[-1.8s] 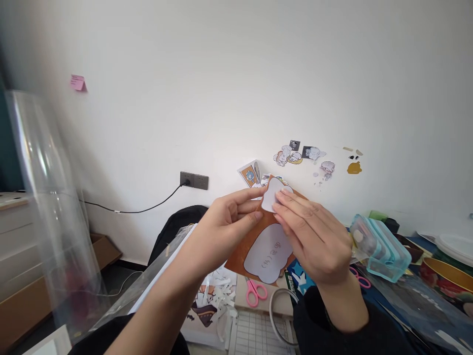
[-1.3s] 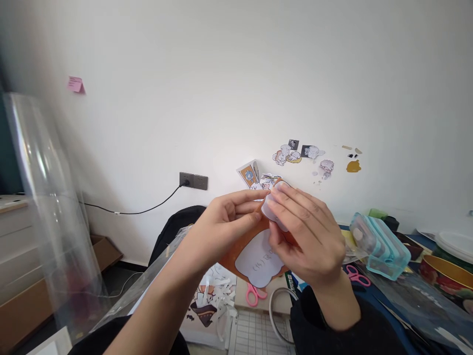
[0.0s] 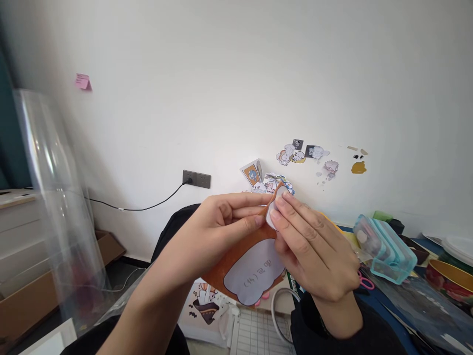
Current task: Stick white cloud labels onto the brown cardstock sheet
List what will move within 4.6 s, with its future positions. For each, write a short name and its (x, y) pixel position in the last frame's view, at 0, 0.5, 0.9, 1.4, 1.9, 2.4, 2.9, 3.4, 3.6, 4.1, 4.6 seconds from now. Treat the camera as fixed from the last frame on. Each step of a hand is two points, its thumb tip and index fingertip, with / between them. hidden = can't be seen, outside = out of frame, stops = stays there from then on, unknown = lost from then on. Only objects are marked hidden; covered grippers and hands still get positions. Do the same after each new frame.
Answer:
brown cardstock sheet: (264, 234) (264, 234) (262, 233) (260, 233) (260, 234) (293, 244) (298, 244) (292, 233) (298, 211) (258, 241) (287, 208)
small white cloud label: (275, 210) (274, 210) (272, 211) (269, 211) (273, 212) (281, 211) (285, 221) (277, 213) (273, 208) (272, 212) (270, 212)
large white cloud label: (254, 271) (254, 270) (253, 268) (252, 267) (255, 268) (259, 259) (260, 259) (260, 253) (261, 248) (272, 254) (264, 254)
left hand: (274, 215)/(285, 191) (276, 218)/(289, 193) (274, 219)/(286, 190) (273, 215)/(282, 189) (270, 213)/(283, 188) (267, 198)/(274, 191) (280, 209)/(281, 208) (273, 198)/(276, 203) (268, 195)/(271, 203) (267, 195)/(267, 201) (273, 198)/(272, 216)
right hand: (279, 228)/(270, 214) (278, 228)/(270, 214) (275, 222)/(269, 215) (273, 220)/(266, 214) (276, 223)/(268, 216) (319, 215)/(311, 195) (300, 221)/(301, 233) (340, 207)/(335, 216) (292, 216)/(293, 251) (279, 209)/(288, 235) (273, 225)/(278, 246)

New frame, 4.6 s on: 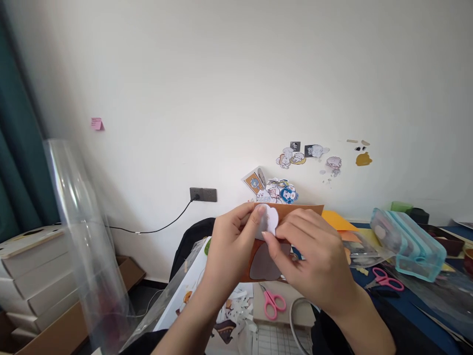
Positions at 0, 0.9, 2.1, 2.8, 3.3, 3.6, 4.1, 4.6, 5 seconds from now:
brown cardstock sheet: (282, 215) (257, 249) (259, 255) (258, 254) (261, 255) (262, 257) (262, 259) (263, 259) (265, 263)
small white cloud label: (267, 221) (268, 223) (270, 224) (269, 222) (269, 224) (269, 225) (269, 226) (270, 226) (274, 229)
large white cloud label: (265, 263) (270, 262) (274, 259) (272, 258) hidden hidden hidden hidden hidden
left hand: (268, 207)/(270, 224) (262, 206)/(273, 212) (267, 202)/(279, 215) (264, 202)/(278, 206) (252, 197)/(274, 197) (252, 197)/(275, 198) (252, 198)/(276, 201) (253, 198)/(276, 202) (258, 203)/(278, 204)
right hand: (270, 233)/(278, 254) (278, 220)/(293, 246) (280, 214)/(296, 242) (278, 213)/(292, 240) (277, 215)/(289, 240) (277, 215)/(287, 240) (277, 214)/(288, 239) (276, 213)/(291, 240) (283, 208)/(292, 238)

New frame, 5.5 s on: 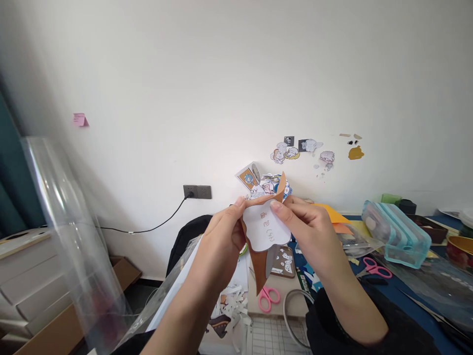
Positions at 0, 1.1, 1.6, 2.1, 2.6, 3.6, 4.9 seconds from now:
brown cardstock sheet: (259, 259) (262, 258) (264, 261) (267, 261) (299, 247) (304, 241) (275, 205)
small white cloud label: (266, 225) (266, 225) (267, 227) (268, 229) (275, 237) (285, 213) (254, 192)
large white cloud label: hidden (278, 262) (281, 262) (284, 263) (296, 283) (276, 265) (263, 240)
left hand: (248, 198)/(274, 196) (264, 212)/(275, 195) (263, 205)/(276, 198) (267, 210)/(277, 197) (275, 216)/(275, 202) (282, 224)/(279, 218) (248, 195)/(249, 209)
right hand: (272, 203)/(293, 234) (271, 206)/(294, 234) (272, 208)/(295, 239) (274, 209)/(296, 237) (282, 210)/(291, 195) (298, 212)/(329, 227) (276, 228)/(281, 220)

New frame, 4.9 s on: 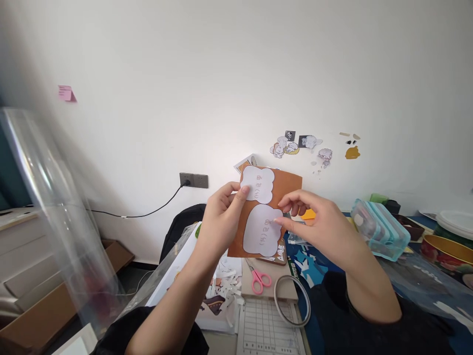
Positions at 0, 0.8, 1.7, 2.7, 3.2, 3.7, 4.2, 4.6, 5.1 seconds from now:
brown cardstock sheet: (276, 197) (271, 199) (231, 189) (230, 172) (242, 178) (245, 177) (246, 179) (246, 177) (262, 185)
small white cloud label: (257, 184) (250, 193) (210, 178) (212, 194) (221, 192) (223, 193) (225, 194) (223, 193) (236, 188)
large white cloud label: (262, 230) (254, 238) (240, 228) (263, 201) (263, 207) (262, 207) (264, 206) (263, 208) (265, 220)
left hand: (251, 186)/(251, 200) (262, 199)/(256, 198) (223, 179)/(221, 181) (217, 187)/(207, 179) (229, 186)/(221, 177) (235, 187)/(228, 182) (245, 188)/(231, 182) (245, 189)/(224, 181) (256, 192)/(240, 177)
right hand: (275, 219)/(280, 212) (267, 223)/(269, 226) (269, 236)/(258, 253) (269, 199)/(266, 196) (268, 199)/(278, 214) (268, 199)/(277, 213) (270, 199)/(279, 213) (271, 201)/(281, 214) (277, 201)/(290, 184)

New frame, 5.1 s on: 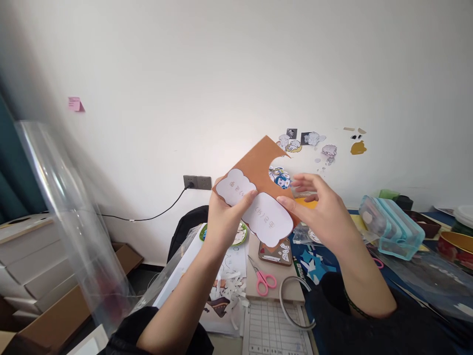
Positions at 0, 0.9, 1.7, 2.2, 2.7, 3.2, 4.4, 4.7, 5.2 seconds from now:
brown cardstock sheet: (262, 183) (314, 263) (305, 288) (310, 291) (313, 292) stops
small white cloud label: (236, 187) (289, 247) (288, 268) (293, 271) (296, 275) (297, 276) (299, 277) (298, 277) (295, 277)
large white cloud label: (267, 219) (302, 300) (300, 321) (303, 331) stops
left hand: (256, 190)/(240, 176) (295, 281)/(299, 269) (294, 295)/(293, 277) (286, 287)/(294, 283) (296, 300)/(301, 288) (295, 300)/(301, 290) (297, 308)/(303, 291) (296, 302)/(303, 291) (294, 297)/(299, 295)
right hand: (279, 199)/(292, 181) (314, 287)/(318, 284) (314, 312)/(312, 310) (311, 305)/(314, 312) (310, 306)/(313, 315) (310, 307)/(314, 317) (311, 309)/(314, 318) (310, 308)/(312, 317) (310, 307)/(310, 314)

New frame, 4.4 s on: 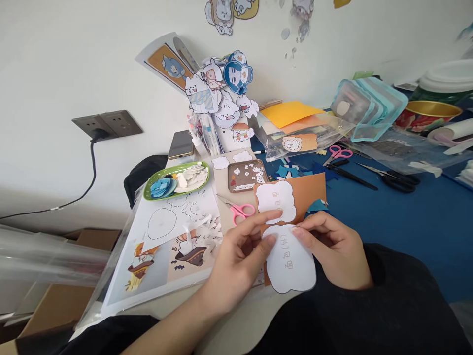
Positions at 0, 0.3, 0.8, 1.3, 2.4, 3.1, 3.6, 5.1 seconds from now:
brown cardstock sheet: (299, 215) (298, 215) (295, 214) (295, 211) (280, 201) (276, 199) (271, 201) (271, 200)
small white cloud label: (276, 202) (274, 202) (271, 203) (270, 204) (249, 190) (245, 188) (240, 193) (245, 191)
large white cloud label: (289, 258) (287, 258) (286, 258) (285, 257) (267, 239) stops
left hand: (278, 237)/(282, 215) (277, 232)/(283, 216) (274, 227)/(279, 221) (273, 226)/(277, 220) (244, 214)/(252, 205) (241, 214)/(248, 208) (250, 211)/(246, 202) (249, 228)/(260, 203)
right hand: (293, 229)/(297, 235) (293, 228)/(295, 235) (292, 226)/(292, 232) (290, 227)/(291, 233) (283, 242)/(293, 254) (280, 249)/(290, 263) (280, 251)/(292, 265) (285, 244)/(298, 264)

